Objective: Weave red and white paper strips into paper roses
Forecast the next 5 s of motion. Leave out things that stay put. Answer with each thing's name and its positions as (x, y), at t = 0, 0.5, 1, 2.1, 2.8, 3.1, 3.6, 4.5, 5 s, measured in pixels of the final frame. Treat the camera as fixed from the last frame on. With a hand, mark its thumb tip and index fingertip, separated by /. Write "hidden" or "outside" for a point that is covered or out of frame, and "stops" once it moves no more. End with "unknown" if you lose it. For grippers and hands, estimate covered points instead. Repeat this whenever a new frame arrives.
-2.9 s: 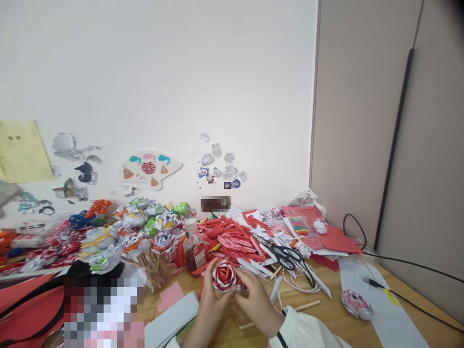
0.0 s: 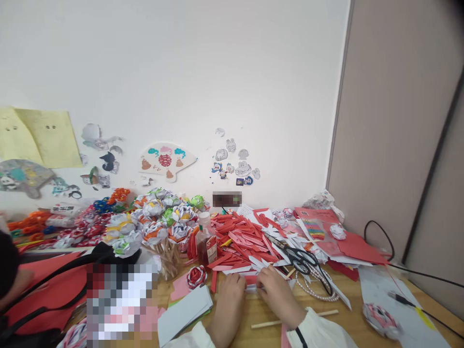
bunch of red and white paper strips: hidden hidden (249, 282) (237, 276) (231, 270) (232, 269) (236, 273) (244, 274) (236, 274)
folded white paper strip: hidden hidden hidden (245, 309) (245, 309) (244, 304) (243, 272) hidden hidden
left hand: (241, 288)/(247, 287) (244, 291)/(249, 287) (238, 285)/(245, 286) (240, 265)/(237, 267) (238, 263)/(235, 270) (237, 260)/(232, 270) (240, 263)/(239, 270) (249, 272)/(244, 279) (243, 266)/(239, 277)
right hand: (263, 284)/(257, 289) (255, 274)/(248, 272) (255, 283)/(252, 280) (246, 278)/(237, 275) (243, 294)/(242, 285) (250, 301)/(250, 301) (247, 280)/(241, 274) (248, 273)/(244, 278) (268, 257)/(261, 257)

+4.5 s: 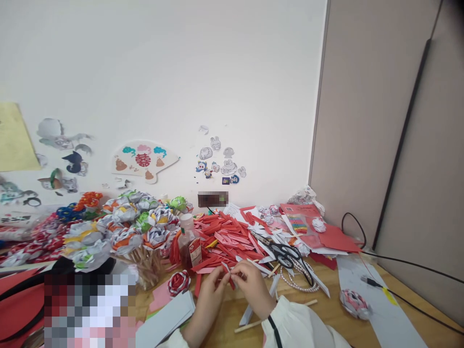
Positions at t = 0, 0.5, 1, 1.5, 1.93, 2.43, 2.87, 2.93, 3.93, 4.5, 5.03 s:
bunch of red and white paper strips: (229, 276) (221, 277) (217, 274) (215, 271) (207, 268) (229, 276) (229, 276) (229, 275) (226, 277) hidden hidden
bunch of pink and white paper strips: hidden hidden hidden hidden hidden hidden hidden hidden hidden (240, 235) (218, 272)
left hand: (234, 273)/(228, 281) (227, 268)/(224, 280) (223, 265)/(221, 277) (224, 267)/(222, 272) (214, 263)/(214, 273) (237, 273)/(233, 273) (233, 273)/(230, 274) (230, 272)/(229, 273) (232, 277)/(230, 270) (232, 276)/(230, 266) (220, 266)/(222, 273)
right hand: (233, 275)/(229, 280) (254, 256)/(247, 257) unknown

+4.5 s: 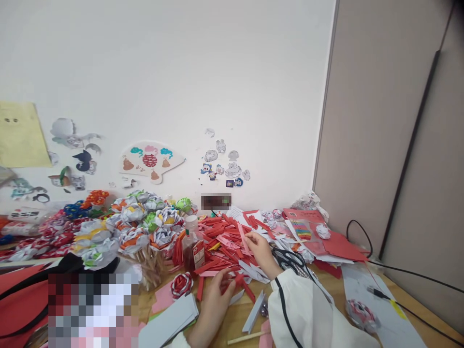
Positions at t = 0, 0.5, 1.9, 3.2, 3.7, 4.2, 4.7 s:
bunch of pink and white paper strips: (244, 239) (221, 275) (229, 277) (227, 279) (220, 273) (221, 270) (231, 273)
folded pink paper strip: hidden hidden hidden (237, 260) (232, 258) (224, 264) hidden
left hand: (235, 280)/(233, 269) (224, 269)/(225, 276) (231, 272)/(231, 273) (233, 272)/(233, 279) (228, 269)/(221, 283) (229, 268)/(226, 280) (238, 275)/(237, 281)
right hand: (244, 237)/(242, 240) (249, 276)/(248, 279) (233, 279)/(227, 281) (246, 269)/(239, 264) (246, 264)/(237, 267) (233, 282)/(226, 274) (238, 276)/(231, 260)

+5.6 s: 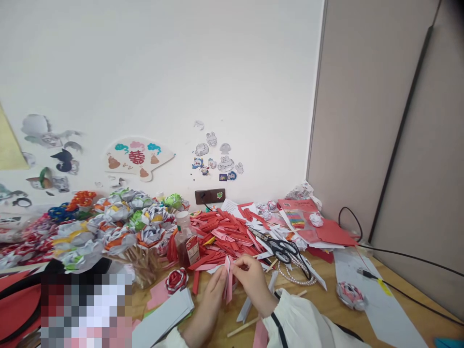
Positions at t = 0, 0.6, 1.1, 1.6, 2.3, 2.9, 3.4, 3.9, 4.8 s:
bunch of pink and white paper strips: (228, 276) (228, 277) (228, 275) (229, 281) (219, 272) (217, 272) (224, 275) (229, 278) (227, 280)
folded white paper strip: (244, 308) (244, 308) (244, 308) (244, 308) (238, 297) (234, 271) (234, 278) hidden hidden
left hand: (225, 273)/(230, 265) (232, 271)/(238, 274) (232, 269)/(234, 283) (232, 271)/(238, 282) (223, 262)/(223, 278) (220, 262)/(223, 276) (226, 269)/(231, 272) (229, 274)/(232, 266) (232, 270)/(233, 283)
right hand: (232, 265)/(234, 273) (233, 267)/(234, 271) (232, 264)/(230, 260) (231, 266)/(228, 261) (244, 298)/(244, 296) (238, 277)/(233, 271) (232, 265)/(232, 271) (229, 268)/(231, 273) (230, 265)/(222, 263)

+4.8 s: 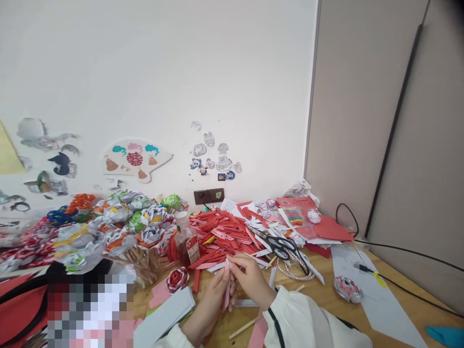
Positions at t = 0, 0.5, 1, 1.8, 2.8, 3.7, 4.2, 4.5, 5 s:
bunch of pink and white paper strips: (227, 277) (226, 272) (220, 270) (215, 265) (211, 264) (217, 265) stops
left hand: (232, 268)/(233, 281) (231, 266)/(231, 277) (230, 264)/(223, 278) (223, 261)/(218, 272) (217, 257)/(212, 271) (223, 261)/(219, 273) stops
right hand: (229, 263)/(222, 262) (228, 263)/(224, 264) (252, 242)/(246, 244) (224, 267)/(220, 267) (253, 249)/(248, 251) (226, 265)/(221, 263) stops

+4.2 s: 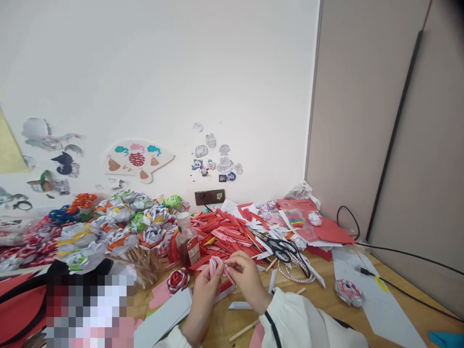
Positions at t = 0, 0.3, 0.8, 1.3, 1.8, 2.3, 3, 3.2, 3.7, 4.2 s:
folded white paper strip: (242, 305) (242, 305) (242, 305) (242, 305) (242, 305) (242, 305) (242, 305) (242, 305) (240, 305) (239, 266)
folded pink paper strip: hidden hidden hidden (224, 236) (224, 236) (232, 240) (224, 269) (223, 270) hidden hidden
right hand: (226, 267)/(222, 265) (227, 266)/(223, 267) (225, 267)/(221, 267) (240, 252)/(234, 253) (250, 248)/(243, 251) (245, 245)/(243, 248) (224, 270)/(220, 273) (225, 272)/(217, 274) (246, 307)/(244, 306) (243, 268)/(241, 271)

